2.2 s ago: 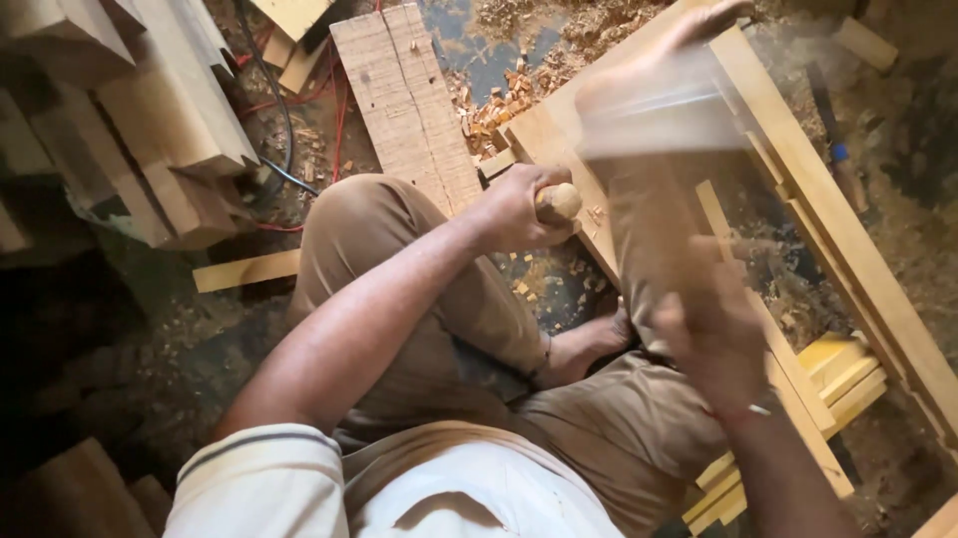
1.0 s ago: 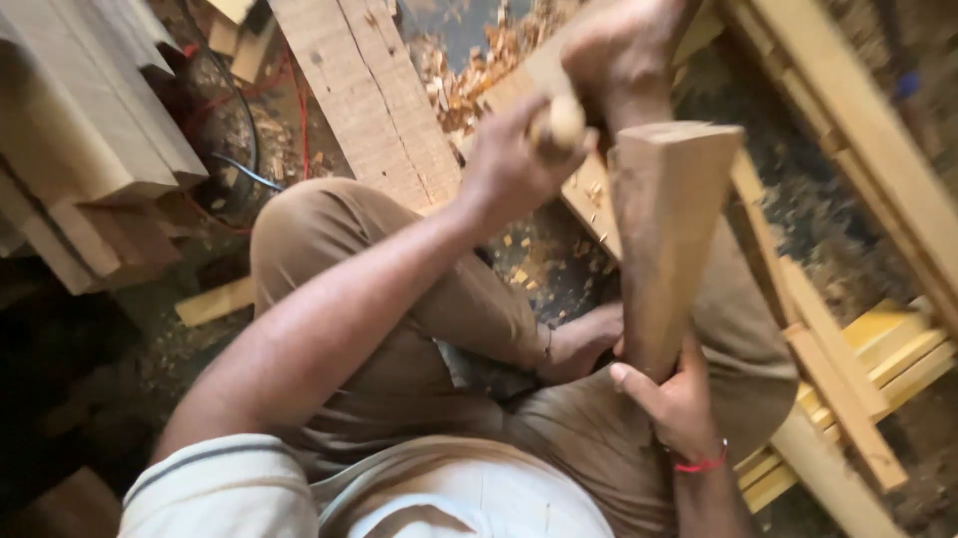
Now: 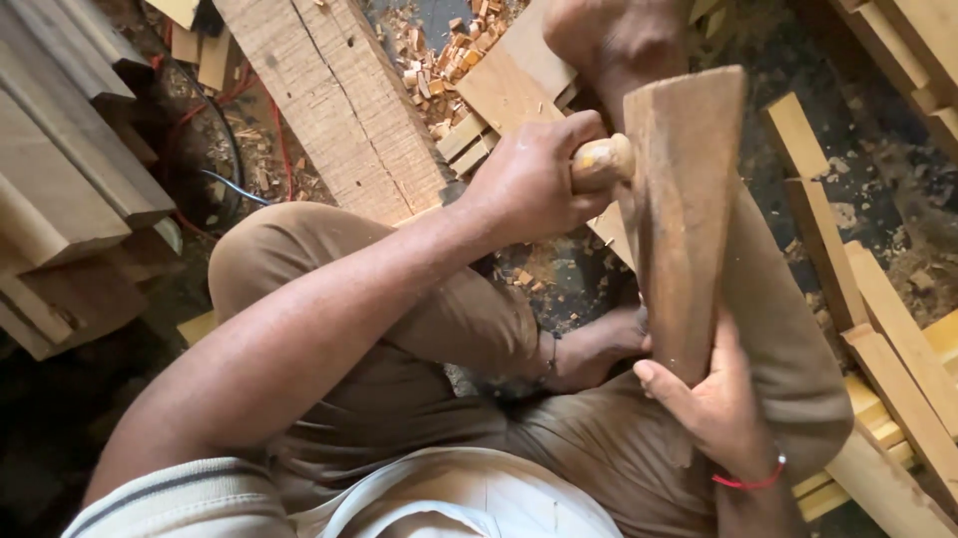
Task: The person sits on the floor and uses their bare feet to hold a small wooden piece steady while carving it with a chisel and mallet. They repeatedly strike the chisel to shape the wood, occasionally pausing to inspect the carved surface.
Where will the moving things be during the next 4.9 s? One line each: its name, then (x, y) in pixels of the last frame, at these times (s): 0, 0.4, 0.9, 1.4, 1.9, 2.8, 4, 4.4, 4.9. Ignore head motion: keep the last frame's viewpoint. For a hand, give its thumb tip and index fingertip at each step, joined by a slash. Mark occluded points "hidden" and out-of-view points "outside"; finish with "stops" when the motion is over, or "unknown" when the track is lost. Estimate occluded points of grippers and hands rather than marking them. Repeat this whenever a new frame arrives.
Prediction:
wooden-handled chisel: (561, 169) (495, 196) (454, 218) (425, 198) (355, 147) (678, 246) (702, 257) (639, 230) (645, 232)
tapered wooden mallet: (683, 224) (714, 231) (584, 233) (520, 307) (564, 387) (641, 442) stops
pale wooden slat with notched ends: (314, 272) (314, 272) (314, 272) (314, 272) (314, 272) (320, 257) (456, 142) (418, 169) (390, 151)
left hand: (615, 187)/(599, 145) (553, 213)/(517, 192) (496, 240)/(479, 208) (489, 231)/(490, 176) (429, 143)/(403, 154) (437, 198)/(432, 177) outside outside outside
right hand: (645, 366)/(686, 292) (638, 377)/(690, 300) (615, 380)/(704, 287) (597, 418)/(654, 359) (587, 451)/(606, 364) (621, 299)/(611, 280) (676, 290)/(648, 271) (644, 261)/(609, 296) (618, 281)/(614, 268)

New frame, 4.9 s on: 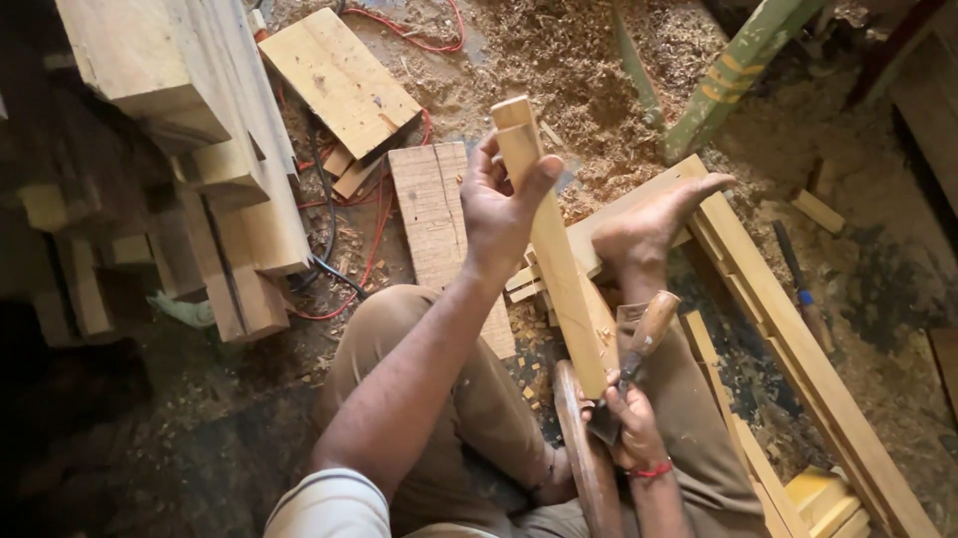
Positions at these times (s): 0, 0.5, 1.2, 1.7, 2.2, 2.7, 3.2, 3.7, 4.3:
wooden-handled chisel: (632, 359) (616, 369) (629, 367) outside outside (697, 404) (710, 394) (618, 405) (639, 377)
pale wooden slat with notched ends: (557, 251) (561, 256) (629, 279) (865, 463) outside (811, 519) stops
pale wooden slat with notched ends: (718, 403) (718, 403) (718, 403) (718, 403) (718, 403) (716, 453) (725, 447) (663, 370) (499, 245)
left hand: (549, 166)/(529, 138) (540, 170)/(554, 130) (598, 263)/(591, 194) (584, 334)/(599, 295) (553, 338)/(566, 296) (558, 343)/(570, 299) (552, 341)/(567, 302) (620, 316)/(624, 362) (516, 264)/(509, 250)
right hand: (613, 390)/(606, 383) (587, 405)/(595, 392) (597, 414)/(590, 379) outside/(781, 536) outside (692, 438)/(709, 424) (700, 423)/(715, 424) (659, 400)/(672, 397) (647, 371)/(660, 374)

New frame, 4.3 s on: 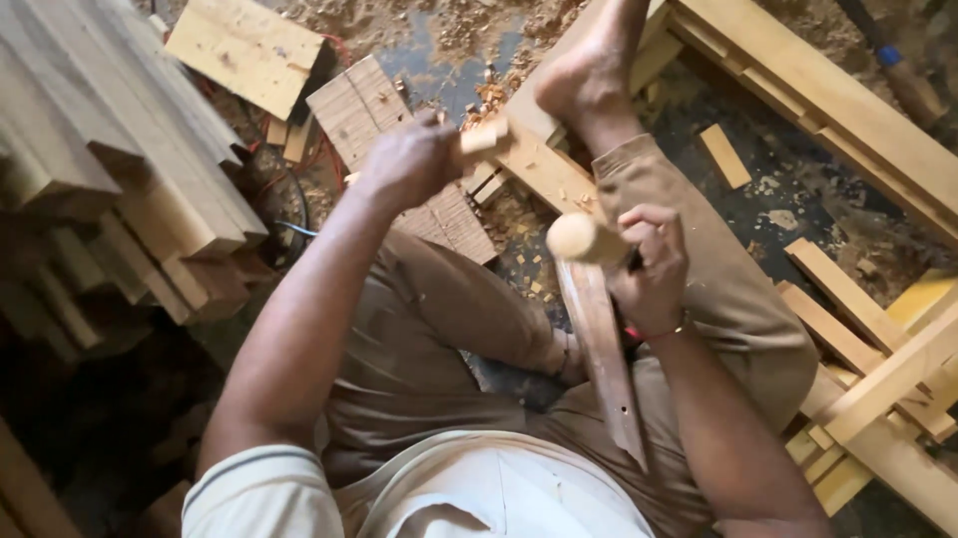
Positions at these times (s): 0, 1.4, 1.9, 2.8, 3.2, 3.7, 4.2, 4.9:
wooden-handled chisel: (599, 247) (456, 167) (434, 163) (452, 201) (469, 215) (468, 205) stops
tapered wooden mallet: (602, 351) (602, 351) (602, 351) (576, 323) (589, 335) (648, 239) (667, 227) (622, 165)
left hand: (457, 170)/(447, 157) (414, 99)/(446, 108) (355, 94)/(383, 107) (483, 202)/(459, 191) (497, 216)/(471, 198) (497, 209)/(473, 194) stops
right hand: (608, 237)/(621, 236) (508, 230)/(508, 203) (531, 224)/(516, 237) (552, 350)/(575, 275) (568, 335)/(590, 278) (609, 364)/(619, 337) (596, 317)/(621, 275) (612, 297)/(634, 223)

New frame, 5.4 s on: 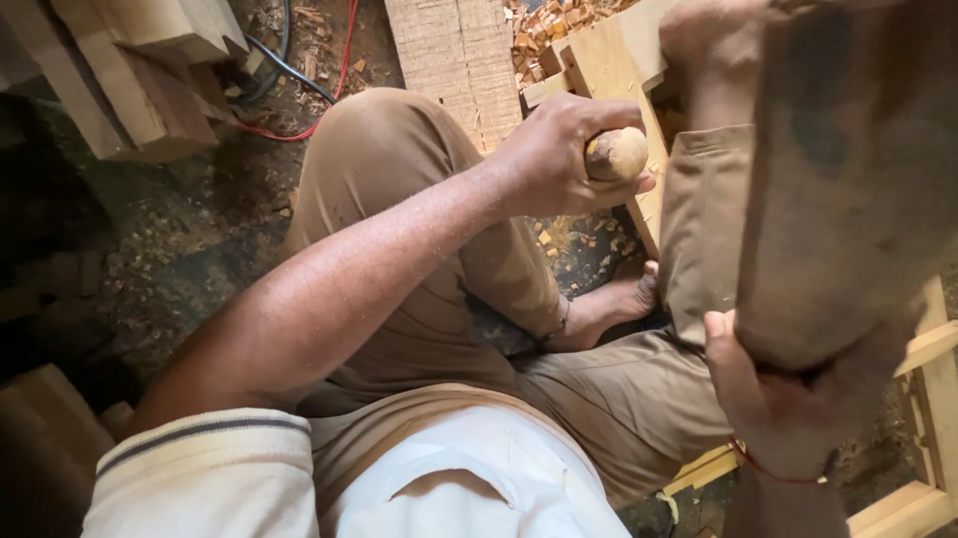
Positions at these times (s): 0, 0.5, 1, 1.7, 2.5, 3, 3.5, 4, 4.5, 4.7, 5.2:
wooden-handled chisel: (611, 157) (610, 155) (604, 149) (595, 142) (625, 165) (632, 162) (618, 157) (610, 146) (593, 153) stops
tapered wooden mallet: (846, 179) (724, 160) (668, 148) (704, 144) (703, 211) (830, 323) (905, 363) outside outside (710, 158) outside
left hand: (652, 186)/(632, 149) (643, 189)/(649, 136) (633, 182)/(624, 141) (619, 181)/(627, 115) (643, 189)/(647, 147) (643, 187)/(640, 149) (638, 184)/(630, 149) (627, 176)/(623, 140) (615, 181)/(621, 132) (621, 175)/(619, 138) (612, 178)/(600, 151)
right hand: (714, 325)/(876, 296) (689, 300)/(808, 239) (670, 280)/(753, 209) (664, 288)/(774, 206) (631, 317)/(683, 259) (715, 333)/(800, 294) (785, 349)/(866, 312) (684, 309)/(777, 252) (670, 297)/(791, 225) (661, 306)/(785, 227) (791, 382)/(912, 355)

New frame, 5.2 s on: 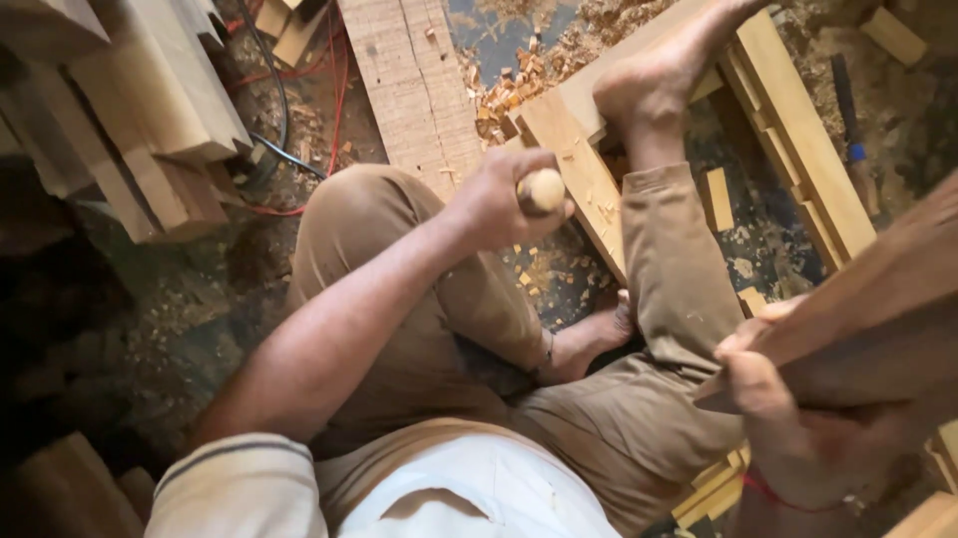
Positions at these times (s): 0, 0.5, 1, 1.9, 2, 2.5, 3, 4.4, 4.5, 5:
wooden-handled chisel: (537, 193) (563, 109) (591, 171) (576, 180) (579, 179) (518, 165) (515, 189) (639, 264) (644, 266) (662, 274)
tapered wooden mallet: (861, 314) (673, 212) (752, 276) (774, 296) (771, 256) (707, 218) (799, 203) (695, 242) (700, 249) (710, 266)
pale wooden slat with notched ends: (419, 223) (419, 223) (419, 223) (419, 223) (419, 223) hidden hidden (364, 195) (363, 190) (388, 36)
left hand: (562, 207)/(548, 188) (614, 130)/(593, 101) (633, 177)/(630, 142) (615, 188)/(614, 155) (615, 190)/(613, 157) (569, 178)/(537, 160) (551, 202)/(523, 185) (469, 230)/(440, 200) (461, 213)/(438, 188) outside
right hand: (724, 345)/(809, 302) (619, 323)/(683, 260) (694, 316)/(782, 283) (705, 309)/(797, 277) (675, 314)/(765, 269) (656, 340)/(737, 266) (672, 324)/(764, 265) (653, 311)/(639, 281) (660, 316)/(646, 284) (677, 320)/(654, 294)

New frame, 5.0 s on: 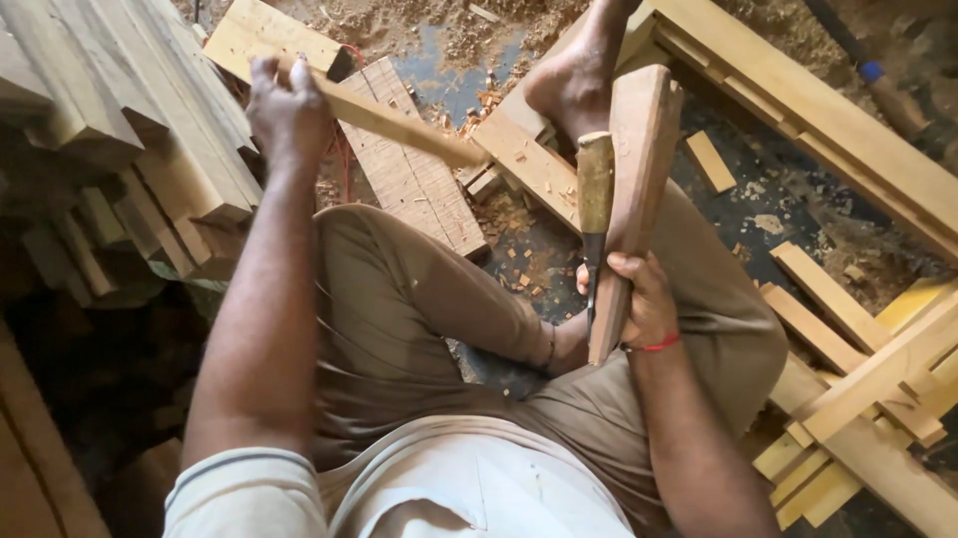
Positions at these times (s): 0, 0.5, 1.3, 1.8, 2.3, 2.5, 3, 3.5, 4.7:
wooden-handled chisel: (594, 221) (597, 218) (579, 222) (576, 224) (538, 207) (527, 171) (438, 138) (462, 165) (471, 165)
tapered wooden mallet: (635, 202) (636, 198) (617, 193) (616, 192) (619, 134) (606, 121) (602, 164) (585, 175) (586, 177)
pale wooden slat with notched ends: (359, 109) (361, 200) (369, 191) (388, 224) (404, 208) (404, 208) hidden hidden hidden
left hand: (307, 69)/(295, 62) (385, 192)/(364, 165) (427, 178)/(410, 161) (451, 228)/(442, 205) (525, 193)/(523, 194) (507, 163)/(525, 151) (465, 154)/(450, 115) (488, 176)/(465, 156) (492, 174)/(478, 153)
right hand: (617, 258)/(598, 243) (617, 257)/(598, 247) (602, 254)/(588, 235) (597, 258)/(584, 238) (551, 251)/(590, 213) (541, 244)/(578, 203) (572, 253)/(585, 222) (564, 259)/(577, 231) (565, 260)/(578, 233)

